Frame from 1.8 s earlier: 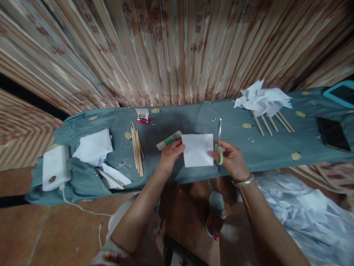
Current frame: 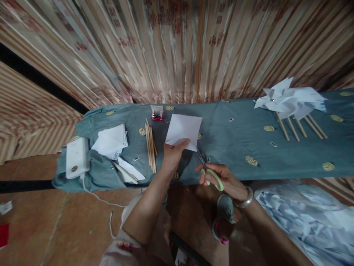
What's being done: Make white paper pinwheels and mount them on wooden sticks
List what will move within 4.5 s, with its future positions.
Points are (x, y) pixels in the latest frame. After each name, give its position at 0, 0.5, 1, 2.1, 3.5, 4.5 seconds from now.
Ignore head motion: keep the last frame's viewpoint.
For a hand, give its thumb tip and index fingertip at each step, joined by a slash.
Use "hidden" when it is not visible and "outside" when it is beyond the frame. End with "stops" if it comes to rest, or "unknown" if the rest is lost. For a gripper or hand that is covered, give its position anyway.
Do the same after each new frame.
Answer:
white paper square: (184, 132) (189, 134) (191, 135) (191, 135) (194, 138) (194, 138)
left hand: (189, 139)/(185, 132) (195, 142)/(191, 135) (197, 143)/(193, 137) (196, 143)/(192, 135) (199, 147)/(195, 142) (199, 147)/(195, 142)

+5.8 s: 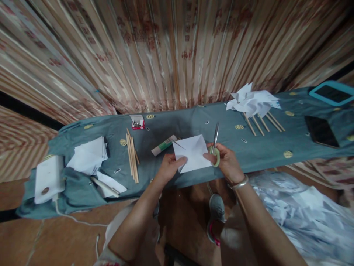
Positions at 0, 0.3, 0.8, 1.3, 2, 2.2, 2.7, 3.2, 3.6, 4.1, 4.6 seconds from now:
white paper square: (192, 153) (192, 141) (177, 142) (172, 140) (176, 142) stops
green-handled scissors: (215, 147) (216, 144) (202, 152) (194, 173) stops
left hand: (188, 159)/(186, 162) (186, 151)/(188, 150) (176, 144)/(172, 141) (171, 143)/(168, 141) (175, 143)/(172, 143) (175, 143)/(173, 143) (176, 144)/(174, 144) stops
right hand: (202, 156)/(207, 148) (202, 148)/(207, 145) (193, 157)/(194, 153) (193, 181)/(186, 177) (191, 178)/(186, 176) (191, 178)/(186, 176) (191, 179)/(186, 176) stops

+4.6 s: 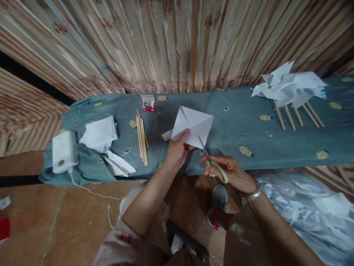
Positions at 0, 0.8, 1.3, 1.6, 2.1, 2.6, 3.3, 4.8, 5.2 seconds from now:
white paper square: (192, 127) (193, 127) (194, 130) (195, 130) (196, 131) (194, 130) (190, 127) (200, 132) (185, 124)
green-handled scissors: (209, 160) (209, 160) (210, 158) (210, 159) (210, 158) (208, 157) (209, 163) (232, 144) (211, 164)
left hand: (192, 130)/(189, 130) (192, 130)/(189, 130) (194, 132)/(191, 131) (195, 132)/(192, 131) (196, 133)/(193, 132) (195, 132)/(192, 132) (189, 129)/(186, 126) (206, 139)/(200, 133) (191, 130)/(185, 125)
right hand: (206, 170)/(200, 164) (205, 172)/(201, 164) (205, 169)/(200, 163) (205, 170)/(200, 162) (205, 170)/(201, 162) (204, 168)/(201, 162) (207, 177)/(204, 171) (219, 146)/(219, 142) (206, 175)/(202, 169)

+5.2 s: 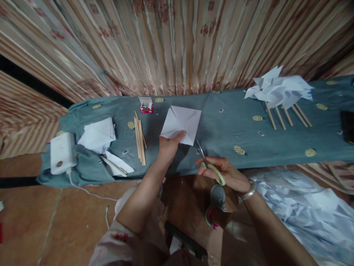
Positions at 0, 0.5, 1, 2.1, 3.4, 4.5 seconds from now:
white paper square: (181, 125) (187, 127) (189, 129) (189, 129) (195, 132) (195, 133)
left hand: (186, 131)/(181, 125) (192, 134)/(188, 127) (194, 136)/(189, 127) (192, 135)/(189, 132) (196, 141)/(191, 137) (196, 142)/(192, 137)

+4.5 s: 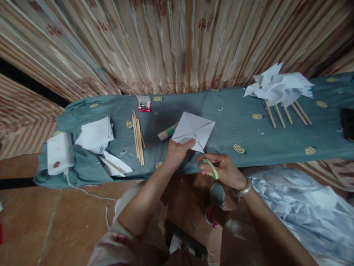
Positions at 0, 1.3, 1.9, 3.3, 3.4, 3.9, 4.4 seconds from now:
white paper square: (194, 132) (198, 141) stops
green-handled scissors: (205, 159) (231, 132) stops
green and white glue stick: (170, 131) (178, 126) (173, 129) (212, 131) (209, 132) (191, 131) (187, 135)
left hand: (195, 141)/(191, 136) (183, 138)/(182, 129) (166, 137)/(165, 132) (189, 143)/(183, 125) (198, 145)/(191, 128) (183, 132)/(179, 129) (184, 134)/(180, 131)
right hand: (198, 170)/(198, 164) (234, 138)/(237, 132) (220, 130)/(221, 122) (210, 135)/(213, 122) (208, 137)/(209, 123) (209, 137)/(207, 129) (205, 143)/(203, 138)

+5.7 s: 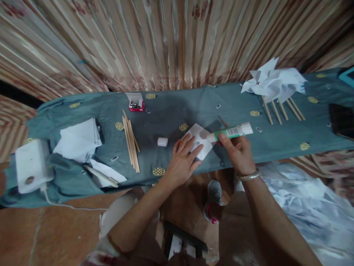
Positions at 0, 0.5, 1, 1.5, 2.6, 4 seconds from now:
green and white glue stick: (230, 133) (215, 131) (207, 130) (205, 129) (207, 136) (208, 132)
right hand: (219, 133)/(219, 138) (202, 137)/(210, 140) (196, 136)/(205, 133) (194, 137)/(203, 133) (197, 144)/(204, 141) (197, 140)/(204, 136)

